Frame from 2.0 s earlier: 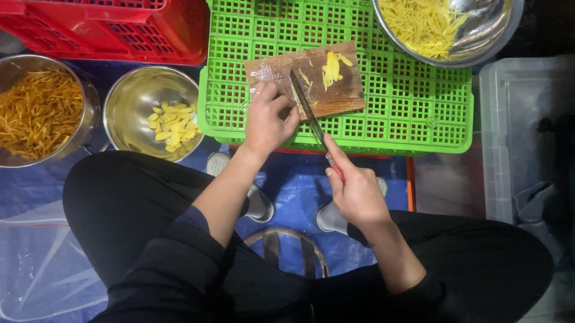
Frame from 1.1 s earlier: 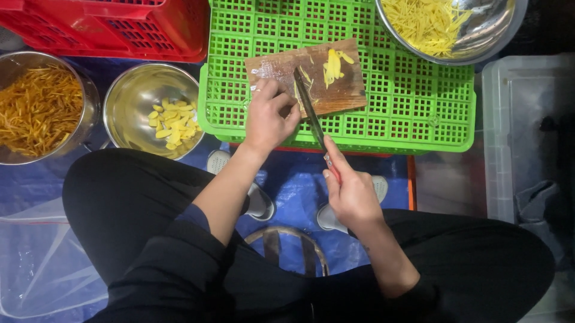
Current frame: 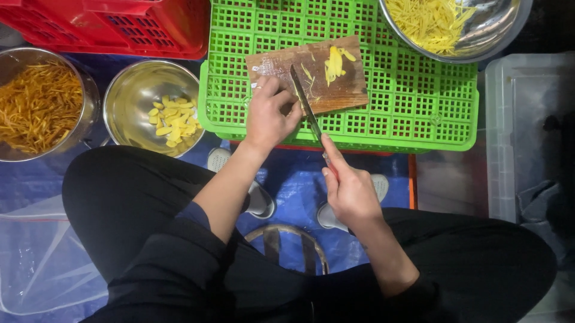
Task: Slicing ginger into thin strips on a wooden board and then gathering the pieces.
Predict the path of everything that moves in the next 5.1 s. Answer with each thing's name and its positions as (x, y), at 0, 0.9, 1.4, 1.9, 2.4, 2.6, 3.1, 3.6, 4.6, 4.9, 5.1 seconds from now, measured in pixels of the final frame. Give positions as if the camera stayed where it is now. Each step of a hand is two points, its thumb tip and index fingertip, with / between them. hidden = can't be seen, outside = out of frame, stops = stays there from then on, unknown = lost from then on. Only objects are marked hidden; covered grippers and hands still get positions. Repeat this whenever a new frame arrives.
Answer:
right hand: (329, 172)/(324, 136) (332, 166)/(326, 126) (330, 164)/(324, 124) (324, 161)/(318, 122) (329, 171)/(323, 131) (328, 172)/(322, 132) (332, 168)/(325, 129) (329, 172)/(321, 133) (327, 163)/(320, 124) (326, 165)/(321, 126) (328, 159)/(324, 121)

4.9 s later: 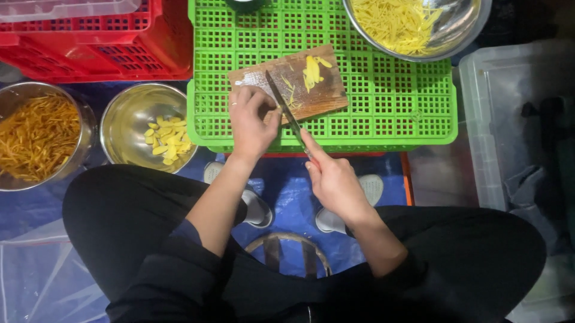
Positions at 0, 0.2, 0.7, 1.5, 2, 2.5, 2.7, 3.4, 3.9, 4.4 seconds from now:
red-handled knife: (296, 127) (297, 125) (302, 127) (296, 128) (302, 124) (315, 117) (318, 116) (333, 112) (325, 111) (325, 113)
stack of ginger slices: (312, 72) (312, 72) (312, 72) (312, 72) (312, 72) (319, 67) (315, 72) (281, 59) (270, 99) (304, 87)
left hand: (279, 111)/(272, 107) (279, 112)/(275, 110) (274, 109)/(274, 108) (275, 110)/(267, 112) (268, 106)/(265, 101) (300, 67)/(316, 55) (299, 65)/(313, 67) (268, 58)/(274, 52) (264, 101)/(265, 96) (289, 83)/(294, 85)
right hand: (310, 168)/(302, 131) (312, 163)/(305, 127) (318, 169)/(309, 131) (313, 171)/(304, 134) (316, 165)/(307, 126) (328, 158)/(319, 122) (332, 162)/(324, 121) (345, 152)/(339, 117) (338, 156)/(331, 118) (338, 158)/(331, 119)

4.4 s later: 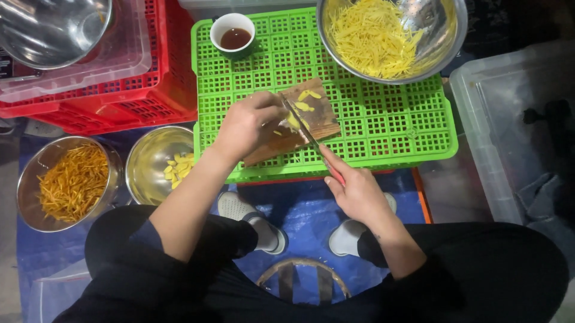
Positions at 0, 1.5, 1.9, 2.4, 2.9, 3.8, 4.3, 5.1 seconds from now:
red-handled knife: (314, 142) (297, 159) (295, 155) (293, 149) (304, 145) (295, 143) (296, 148) (301, 148)
stack of ginger slices: (291, 121) (273, 123) stops
left hand: (279, 118)/(283, 119) (275, 134)/(274, 131) (273, 130)/(273, 125) (274, 131)/(275, 131) stops
right hand: (331, 183)/(321, 147) (317, 201)/(308, 163) (317, 197)/(305, 162) (313, 188)/(300, 155) (323, 187)/(311, 151) (315, 181)/(301, 148) (315, 187)/(302, 154) (322, 188)/(307, 154)

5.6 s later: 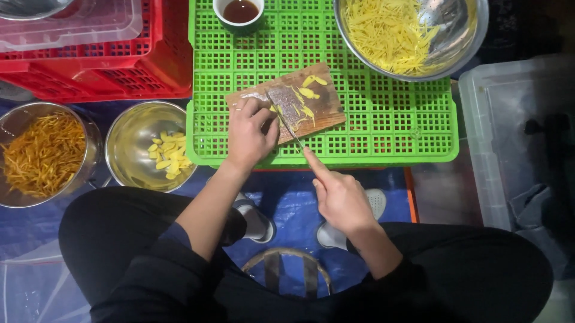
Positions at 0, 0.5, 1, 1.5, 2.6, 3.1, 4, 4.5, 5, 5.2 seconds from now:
red-handled knife: (299, 143) (307, 139) (299, 143) (301, 143) (295, 141) (306, 134) (305, 136) (298, 139) (297, 133) (309, 132)
right hand: (317, 184)/(305, 149) (325, 182)/(313, 146) (319, 184)/(304, 149) (322, 186)/(307, 150) (316, 181)/(301, 145) (327, 177)/(314, 142) (324, 177)/(308, 140) (319, 181)/(302, 145) (318, 174)/(301, 138) (328, 176)/(313, 140)

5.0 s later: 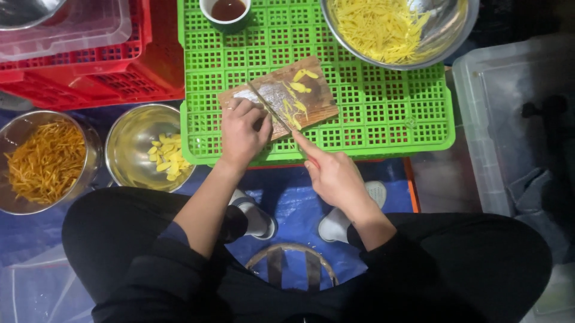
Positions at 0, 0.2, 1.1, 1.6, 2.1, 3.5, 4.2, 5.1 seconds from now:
red-handled knife: (288, 128) (300, 127) (291, 129) (293, 131) (298, 127) (295, 131) (304, 124) (300, 128)
right hand: (311, 168)/(293, 133) (322, 170)/(305, 134) (313, 169)/(297, 133) (317, 173)/(300, 138) (319, 168)/(304, 135) (314, 169)/(297, 133) (322, 167)/(306, 130) (320, 168)/(304, 132)

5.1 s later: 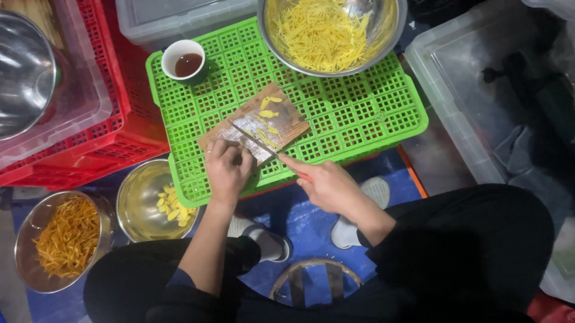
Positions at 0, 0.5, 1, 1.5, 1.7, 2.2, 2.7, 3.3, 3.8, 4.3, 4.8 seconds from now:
red-handled knife: (273, 153) (267, 160) (275, 148) (282, 153) (280, 163) (284, 170) (284, 157) (309, 112) (349, 73) (355, 67) (358, 43)
bunch of thin ginger strips: (266, 136) (266, 136) (266, 136) (266, 136) (272, 139) (271, 143) (272, 145) (278, 98) (316, 43) hidden hidden
left hand: (243, 148)/(243, 153) (243, 147)/(241, 156) (242, 150)/(240, 156) (239, 131)/(249, 119) (265, 156)/(282, 125) (261, 163)/(268, 139) (265, 162)/(262, 142) (218, 109)/(234, 99) (234, 132)/(243, 120) (241, 125)/(247, 109) (319, 70)/(332, 38)
right hand: (302, 185)/(278, 156) (297, 188)/(271, 160) (301, 184)/(278, 154) (305, 191)/(286, 159) (306, 198)/(284, 172) (314, 198)/(290, 177) (314, 176)/(287, 165) (335, 135)/(329, 114) (359, 79)/(358, 100) (363, 89)/(362, 86) (391, 88)/(381, 54)

